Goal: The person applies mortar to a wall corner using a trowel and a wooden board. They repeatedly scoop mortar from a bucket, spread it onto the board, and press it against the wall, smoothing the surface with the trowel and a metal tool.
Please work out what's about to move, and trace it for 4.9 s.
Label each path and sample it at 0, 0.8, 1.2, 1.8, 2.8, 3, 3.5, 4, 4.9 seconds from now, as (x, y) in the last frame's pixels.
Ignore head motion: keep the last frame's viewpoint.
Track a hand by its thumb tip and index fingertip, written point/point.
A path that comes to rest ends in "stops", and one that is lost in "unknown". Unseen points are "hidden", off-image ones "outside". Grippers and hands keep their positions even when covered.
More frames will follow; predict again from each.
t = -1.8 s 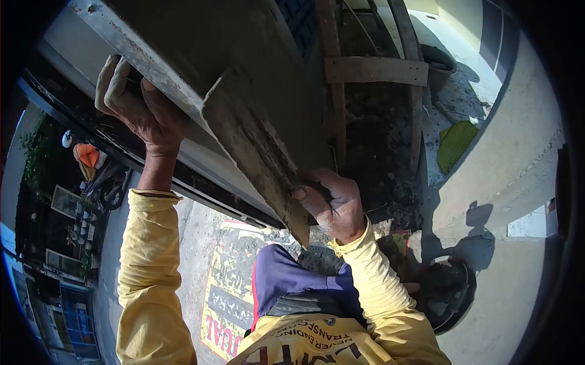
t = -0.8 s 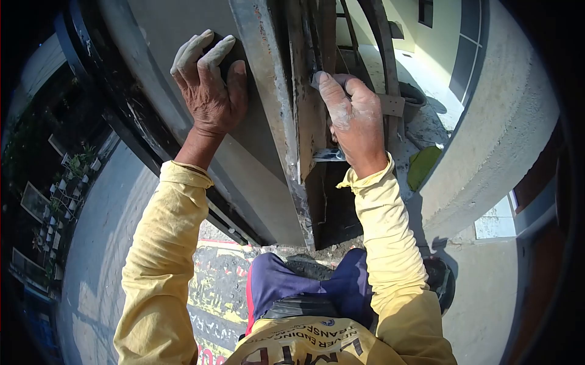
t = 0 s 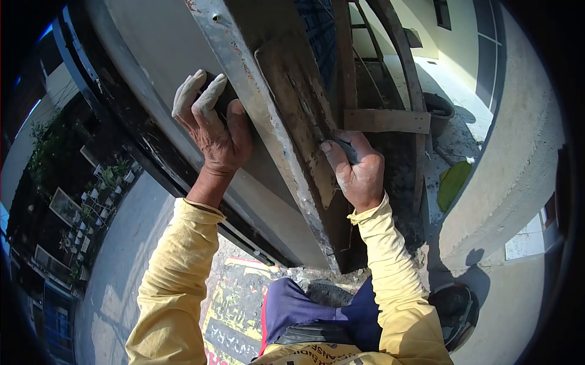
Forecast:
rectangular plastering trowel: (302, 119) (341, 197) (293, 73) (257, 95) (340, 179) (348, 226) (297, 126) (317, 179) (342, 215)
right hand: (329, 146)/(335, 139) (349, 174)/(343, 187) (298, 7)/(287, 32) (259, 105)/(279, 102) (346, 171)/(351, 176) (355, 213)/(351, 222) (316, 80)/(302, 101) (330, 175)/(332, 177) (346, 206)/(349, 211)

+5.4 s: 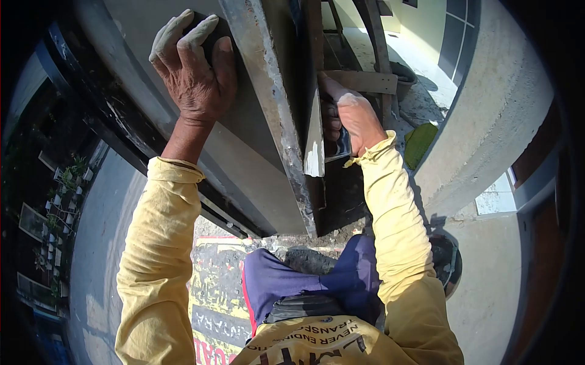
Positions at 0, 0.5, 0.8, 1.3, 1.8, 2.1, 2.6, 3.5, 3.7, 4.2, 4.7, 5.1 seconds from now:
rectangular plastering trowel: (314, 100) (348, 144) (321, 194) (316, 161) (321, 181) (298, 212) (318, 204) (314, 190) (318, 192) (328, 235) (322, 224) (327, 203)
bent mortar-coated wire: (324, 196) (324, 196) (324, 196) (324, 196) (324, 196) (324, 196) (324, 196) (324, 196) (324, 196) (324, 196) (324, 196) (339, 186)
left hand: (230, 38)/(216, 18) (231, 40)/(221, 19) (230, 43)/(219, 25) (227, 45)/(215, 29) (227, 44)/(207, 31) (214, 42)/(196, 33) (227, 40)/(216, 23) (229, 45)/(225, 25) (217, 42)/(205, 31) (203, 142)/(196, 112) (311, 209)/(308, 217) (304, 208)/(309, 215)
right hand: (325, 82)/(316, 96) (362, 128)/(352, 143) (329, 179)/(325, 189) (332, 155)/(320, 161) (331, 174)/(327, 182) (304, 227)/(304, 231) (334, 193)/(323, 198) (325, 173)/(320, 183) (333, 191)/(323, 194) (338, 233)/(330, 242) (330, 222)/(321, 228) (331, 209)/(322, 209)

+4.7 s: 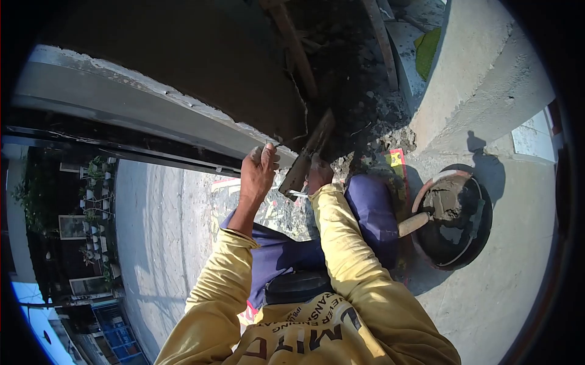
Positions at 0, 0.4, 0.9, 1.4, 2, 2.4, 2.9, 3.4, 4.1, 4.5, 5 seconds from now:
rectangular plastering trowel: (308, 155) (308, 129) (302, 191) (291, 143) (283, 130) (315, 152) (293, 119) (304, 140) (286, 127) (294, 111) (326, 144)
bent mortar-coated wire: (304, 108) (317, 106) (294, 98) (290, 96) (285, 97) (282, 94) (286, 95) (288, 93) (298, 92) stops
left hand: (270, 144)/(276, 153) (264, 143)/(272, 151) (264, 142)/(267, 149) (263, 142)/(266, 149) (263, 141)/(263, 149) stops
right hand: (317, 153)/(309, 160) (313, 137)/(305, 138) (296, 201)/(299, 201) (296, 148)/(306, 147) (288, 134)/(299, 135) (316, 148)/(321, 159) (296, 116)/(306, 122) (307, 135)/(312, 143) (292, 139)/(299, 137) (295, 107)/(302, 109) (325, 137)/(332, 143)

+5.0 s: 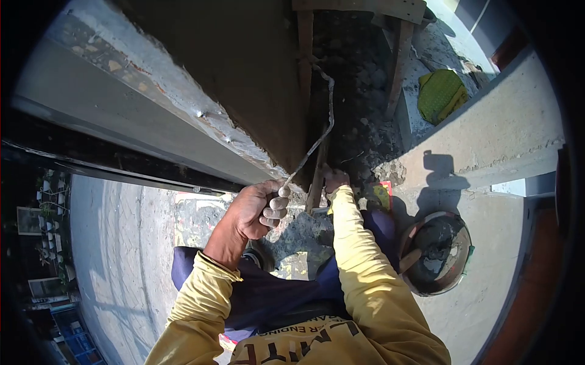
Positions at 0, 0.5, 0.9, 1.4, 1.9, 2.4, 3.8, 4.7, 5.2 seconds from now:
rectangular plastering trowel: (319, 172) (312, 159) (301, 167) (352, 206) (312, 142) (249, 143) outside (321, 132) (299, 120)
bent mortar-coated wire: (331, 126) (342, 129) (340, 128) (342, 140) (327, 124) (312, 108) stops
left hand: (280, 182)/(280, 192) (280, 182)/(283, 192) (278, 182)/(282, 192) (282, 181)/(287, 194) (287, 184)/(285, 203) (206, 232)/(204, 236) (151, 313)/(150, 324) (180, 344)/(183, 358) (196, 360)/outside
right hand: (321, 164)/(324, 170) (314, 154)/(319, 157) (308, 164)/(307, 170) (366, 203)/(352, 210) (328, 128)/(316, 139) (306, 218)/(300, 193) outside/(302, 22) (340, 140)/(327, 146) (312, 108)/(304, 118)

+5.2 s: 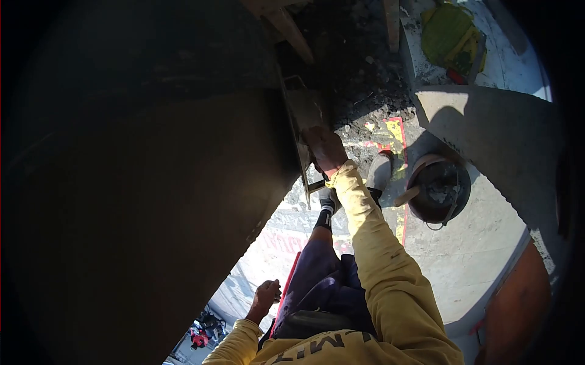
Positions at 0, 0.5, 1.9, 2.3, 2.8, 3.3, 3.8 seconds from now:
rectangular plastering trowel: (299, 146) (294, 204) (329, 149) (309, 129) (325, 147) (318, 145) (335, 135)
bent mortar-coated wire: (302, 83) (302, 83) (302, 83) (330, 131) (330, 133) (320, 133) (313, 137)
left hand: (277, 281)/(279, 287) (267, 278)/(270, 284) (304, 171)/(310, 170) (301, 173)/(308, 176) stops
right hand: (306, 135)/(303, 138) (309, 222)/(302, 220) (331, 153)/(333, 154) (320, 149)/(322, 141) (325, 141)/(330, 146) (321, 140)/(322, 142) (340, 130)/(339, 136)

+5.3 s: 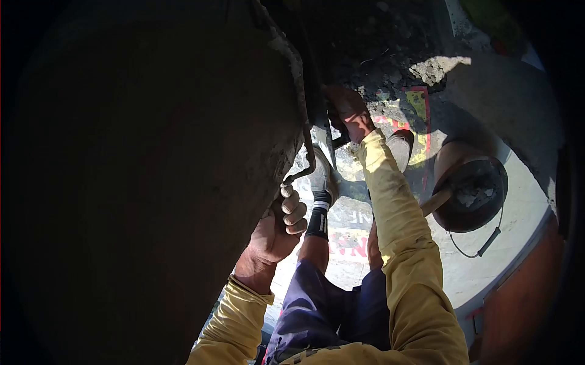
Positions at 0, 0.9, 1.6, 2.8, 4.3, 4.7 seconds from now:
rectangular plastering trowel: (322, 105) (345, 138) (144, 321) (306, 129) hidden hidden
bent mortar-coated wire: (303, 109) (281, 24) (281, 24) (281, 24) hidden hidden
left hand: (276, 186)/(285, 193) (282, 182)/(298, 180) (265, 280)/(275, 275) (282, 313)/(288, 310) (219, 334)/(227, 324) (211, 341)/(218, 332)
right hand: (324, 90)/(319, 97) (379, 154)/(363, 134) (226, 363)/(215, 355) (325, 112)/(322, 132) unknown

